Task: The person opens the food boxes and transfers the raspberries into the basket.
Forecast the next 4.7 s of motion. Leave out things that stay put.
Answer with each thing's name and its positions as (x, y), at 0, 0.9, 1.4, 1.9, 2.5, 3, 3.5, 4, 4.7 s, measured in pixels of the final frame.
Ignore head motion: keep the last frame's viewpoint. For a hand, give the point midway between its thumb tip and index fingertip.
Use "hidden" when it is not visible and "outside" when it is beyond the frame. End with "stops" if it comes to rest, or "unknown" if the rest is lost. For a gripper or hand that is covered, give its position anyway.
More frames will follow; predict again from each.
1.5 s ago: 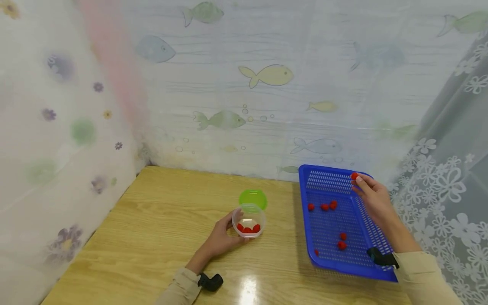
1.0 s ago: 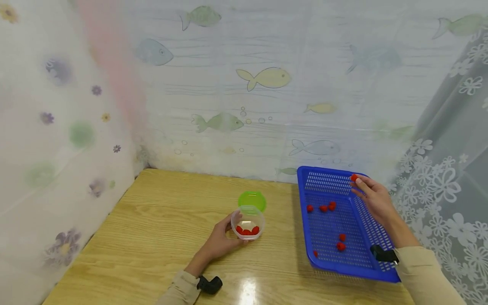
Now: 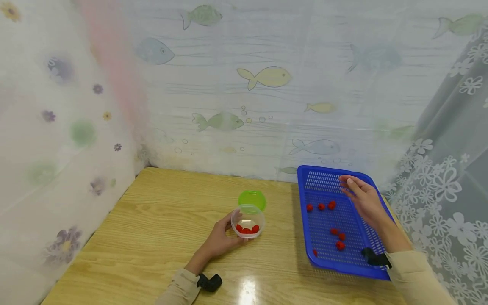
red raspberry: (246, 230) (246, 230) (246, 230) (246, 230) (246, 230) (246, 230) (245, 231) (246, 230) (245, 218)
right hand: (342, 179) (292, 204) (254, 222) (246, 223) (245, 220) (246, 230) (246, 232) (244, 228) (242, 218)

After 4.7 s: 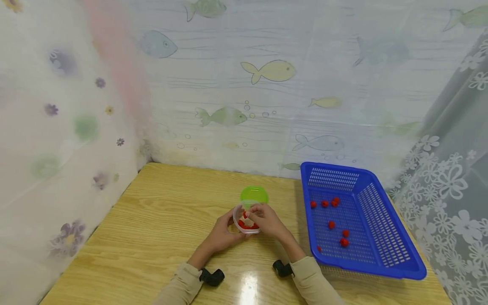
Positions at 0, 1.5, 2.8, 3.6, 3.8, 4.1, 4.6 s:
red raspberry: (248, 214) (243, 209) (283, 194) (320, 179) (324, 178) (331, 176) (337, 173)
right hand: (245, 214) (241, 210) (281, 193) (319, 178) (321, 176) (328, 175) (334, 174)

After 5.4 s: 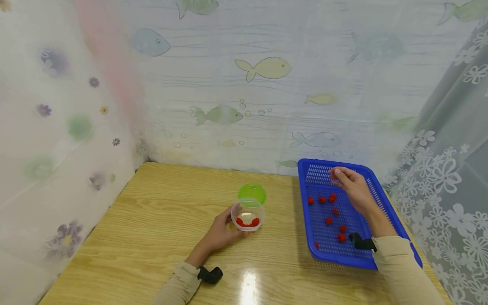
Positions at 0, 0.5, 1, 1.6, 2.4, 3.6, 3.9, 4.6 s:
red raspberry: (255, 222) (255, 222) (255, 222) (255, 222) hidden (252, 223) (252, 221) (245, 211)
right hand: (329, 171) (304, 180) (259, 209) (252, 216) (249, 222) (248, 219) (251, 222) (243, 212)

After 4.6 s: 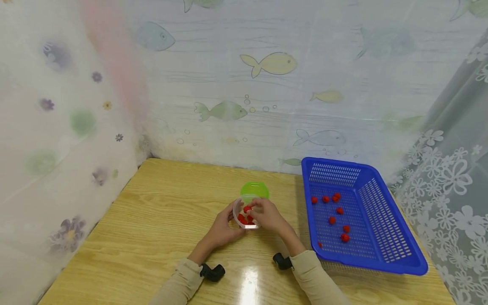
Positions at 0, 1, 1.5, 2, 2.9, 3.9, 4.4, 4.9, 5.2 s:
red raspberry: (248, 209) (249, 205) (252, 201) (253, 199) (263, 196) (309, 176) (328, 176) (344, 172) (344, 172)
right hand: (246, 210) (246, 207) (250, 201) (250, 199) (262, 197) (307, 177) (326, 177) (341, 172) (342, 172)

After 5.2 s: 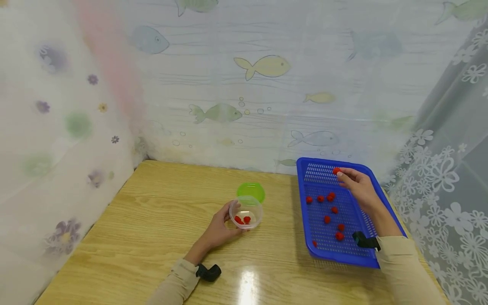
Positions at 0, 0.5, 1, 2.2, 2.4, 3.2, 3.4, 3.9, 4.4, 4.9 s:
red raspberry: (337, 171) (338, 170) (313, 238) stops
right hand: (336, 172) (336, 172) (338, 171) (278, 183) (260, 194) (246, 210) (245, 209) (242, 216) (243, 220) (241, 216)

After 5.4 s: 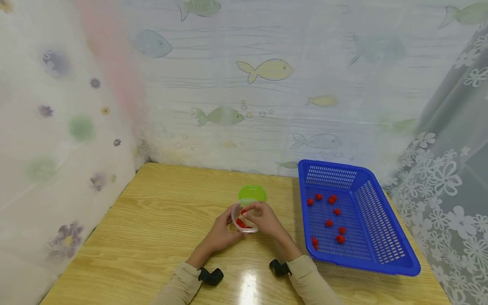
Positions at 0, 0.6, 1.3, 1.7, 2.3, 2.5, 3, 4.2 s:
red raspberry: (244, 212) (249, 202) (248, 195) (257, 192) (287, 182) (300, 178) (325, 176) (346, 173)
right hand: (241, 214) (245, 204) (246, 195) (255, 192) (286, 182) (298, 178) (322, 175) (344, 173)

